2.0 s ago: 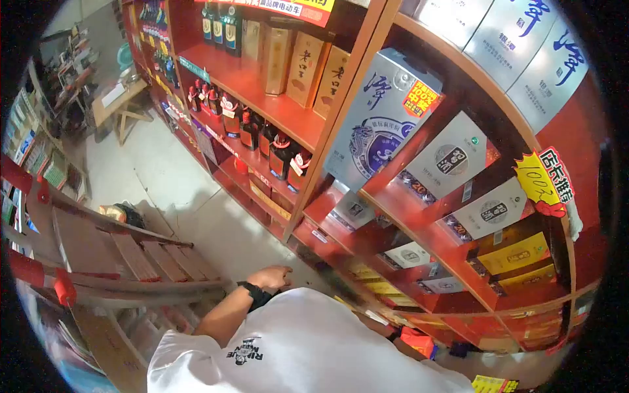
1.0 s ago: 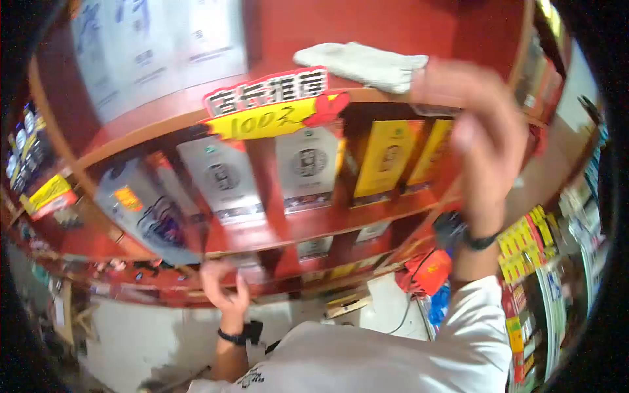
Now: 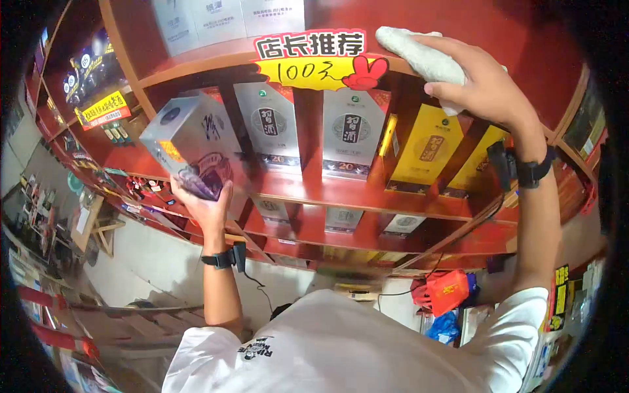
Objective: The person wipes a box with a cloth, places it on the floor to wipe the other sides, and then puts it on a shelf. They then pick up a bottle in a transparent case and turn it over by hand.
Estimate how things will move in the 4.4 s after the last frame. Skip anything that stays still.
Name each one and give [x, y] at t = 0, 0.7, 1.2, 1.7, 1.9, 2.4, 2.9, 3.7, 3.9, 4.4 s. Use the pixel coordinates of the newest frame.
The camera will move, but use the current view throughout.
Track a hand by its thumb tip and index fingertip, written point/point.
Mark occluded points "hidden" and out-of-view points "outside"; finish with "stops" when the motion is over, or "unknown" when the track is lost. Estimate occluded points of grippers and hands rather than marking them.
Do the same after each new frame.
white cleaning cloth: [429, 63] [373, 216] [357, 274] [408, 213] [399, 264] [416, 268] [417, 300] [426, 257] [418, 277] [422, 229]
silver and blue liquor box: [195, 147] [277, 228] [280, 199] [368, 255] [388, 257] [393, 269] [342, 235] [418, 281] [394, 271] [386, 275]
left hand: [228, 183]/[174, 171] [282, 280]/[279, 243] [287, 269]/[307, 242] [360, 302]/[358, 268] [387, 290]/[375, 256] [407, 305]/[376, 260] [345, 287]/[326, 252] [431, 310]/[406, 261] [403, 301]/[383, 263] [389, 308]/[375, 275]
right hand: [437, 93]/[420, 43] [397, 235]/[387, 207] [373, 323]/[360, 280] [431, 227]/[407, 214] [418, 256]/[398, 249] [436, 280]/[421, 250] [428, 329]/[424, 285] [449, 269]/[432, 254] [435, 302]/[428, 262] [442, 256]/[427, 238]

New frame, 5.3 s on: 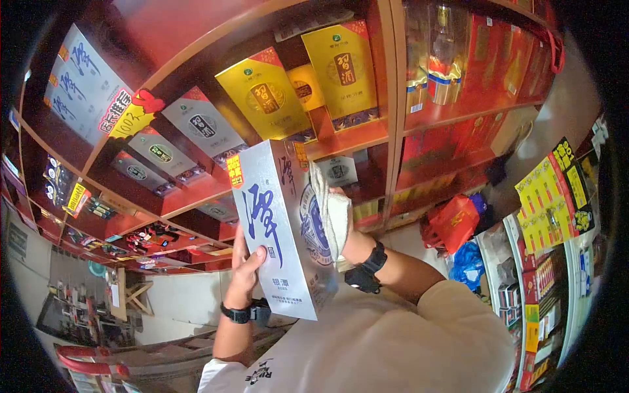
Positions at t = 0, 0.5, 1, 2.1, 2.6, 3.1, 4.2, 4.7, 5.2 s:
white cleaning cloth: [332, 211] [307, 207] [296, 219] [251, 198] [327, 218] [332, 230] [345, 231] [351, 227] [390, 210]
silver and blue liquor box: [283, 228] [277, 231] [204, 207] [257, 248] [158, 185] [97, 37] [121, 22] [112, 33] hidden
left hand: [261, 250]/[253, 216] [281, 260]/[258, 220] [204, 233]/[202, 207] [264, 261]/[226, 222] [191, 234]/[109, 203] [60, 45]/[64, 33] [142, 11]/[94, 15] [136, 20]/[90, 24] [119, 51]/[81, 61]
right hand: [330, 188]/[309, 192] [312, 189]/[289, 183] [308, 219]/[280, 209] [270, 233]/[235, 176] [360, 198]/[328, 187] [359, 206]/[330, 199] [363, 216]/[342, 208] [368, 204]/[347, 198] [419, 195]/[397, 187]

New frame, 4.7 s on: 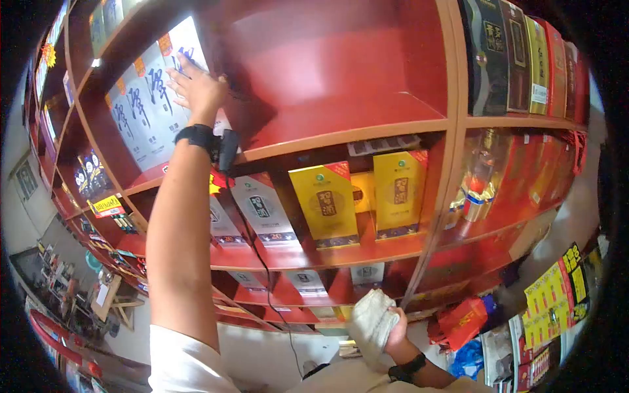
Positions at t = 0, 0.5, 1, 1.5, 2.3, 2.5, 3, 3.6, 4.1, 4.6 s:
white cleaning cloth: [371, 324] [409, 315] [437, 342] [405, 343] [414, 348] [428, 356] [408, 359] [383, 358] [387, 342] [387, 339]
left hand: [222, 76]/[176, 55] [219, 128]/[174, 113] [356, 339]/[356, 336] [349, 357]/[355, 356] [361, 344]/[365, 343] [382, 369]/[381, 368] [389, 391]/[389, 392] [365, 362]/[362, 359] [365, 355]/[366, 343] [367, 356]/[368, 352]
right hand: [391, 307]/[373, 299] [437, 304]/[420, 296] [460, 336]/[452, 326] [433, 344]/[417, 332] [433, 343]/[417, 342] [441, 347]/[427, 350] [422, 350]/[410, 350] [396, 350]/[386, 351] [398, 335]/[388, 335] [396, 330]/[389, 329]

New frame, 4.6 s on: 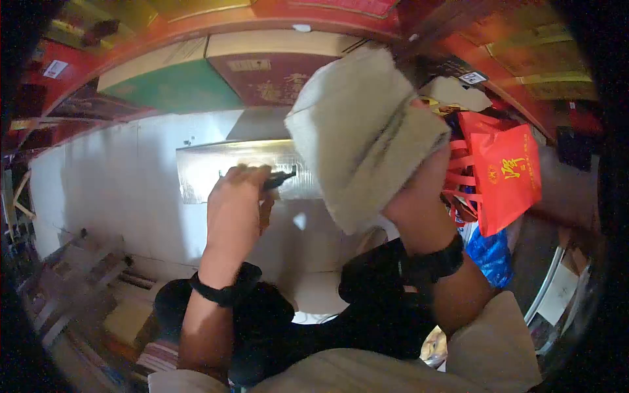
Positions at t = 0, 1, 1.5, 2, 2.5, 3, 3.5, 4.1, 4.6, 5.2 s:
white cleaning cloth: [364, 136] [289, 165] [259, 174] [239, 204] [251, 194] [223, 241] [221, 226] [309, 159] [292, 201] [283, 186]
gold gift box with black handle: [251, 171] [265, 207] [266, 213] [266, 215] [271, 222] [268, 220] [272, 231] [274, 215] [234, 195] [256, 201]
left hand: [268, 200]/[270, 179] [276, 281]/[275, 280] [269, 278]/[268, 281] [267, 272]/[268, 272] [277, 286]/[275, 284] [283, 291]/[283, 286] [283, 288]/[277, 284] [282, 278]/[279, 264] [273, 231]/[275, 214] [239, 234]/[223, 184]
right hand: [420, 103]/[380, 84] [296, 177]/[282, 153] [260, 182]/[250, 162] [243, 225]/[220, 208] [244, 198]/[238, 183] [240, 263]/[208, 261] [227, 246]/[203, 243] [316, 167]/[302, 162] [316, 235]/[284, 202] [302, 213]/[283, 172]

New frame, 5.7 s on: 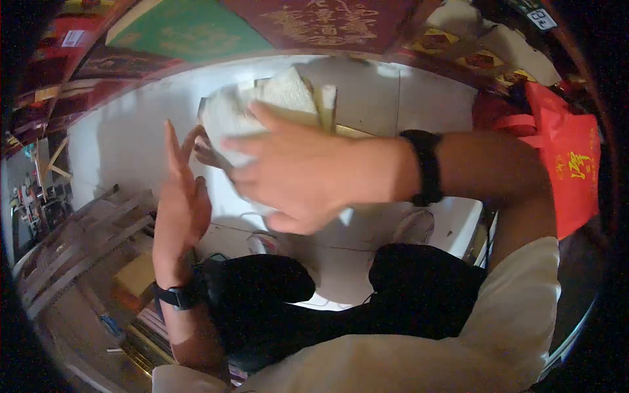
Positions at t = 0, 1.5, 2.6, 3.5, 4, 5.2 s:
white cleaning cloth: [263, 123] hidden [368, 132] [350, 120] [352, 101] [277, 100]
gold gift box with black handle: [280, 147] [318, 158] [310, 135] [317, 176] [304, 172] [302, 192]
left hand: [192, 184]/[171, 119] [275, 182]/[278, 108] [294, 178]/[272, 135] [267, 207]/[239, 220] [269, 204]/[252, 203] [243, 169]/[256, 174]
right hand: [273, 203]/[250, 177] [410, 149]/[389, 140] [375, 125]/[359, 125] [362, 123]/[346, 124] [362, 133]/[344, 106] [283, 126]/[269, 103]

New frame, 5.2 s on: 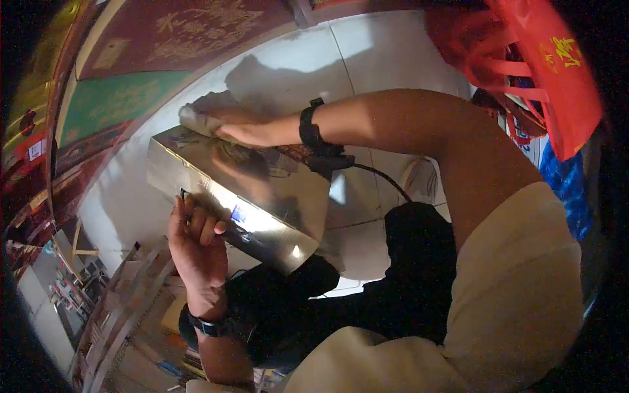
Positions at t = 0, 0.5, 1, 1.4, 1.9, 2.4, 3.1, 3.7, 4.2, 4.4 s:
white cleaning cloth: [208, 116] [272, 183] [252, 137] [235, 210] [218, 228] [270, 152] [286, 105] [263, 124] [225, 154] [205, 185]
gold gift box with black handle: [246, 196] [230, 197] [231, 198] [233, 191] [234, 193] [237, 201] [224, 179] [230, 192] [225, 209] [229, 213]
left hand: [181, 200]/[193, 199] [173, 236]/[181, 239] [169, 236]/[178, 231] [173, 228]/[181, 225] [173, 240]/[177, 240] [173, 236]/[176, 236] [160, 242]/[173, 225] [199, 221]/[194, 229] [197, 237]/[197, 253] [197, 235]/[201, 247]
right hand: [222, 137]/[204, 122] [292, 215]/[259, 197] [259, 162]/[237, 146] [260, 250]/[225, 243] [260, 259]/[220, 259] [289, 181]/[263, 165] [293, 97]/[280, 98] [269, 135]/[257, 127] [228, 190]/[228, 180] [233, 233]/[199, 204]

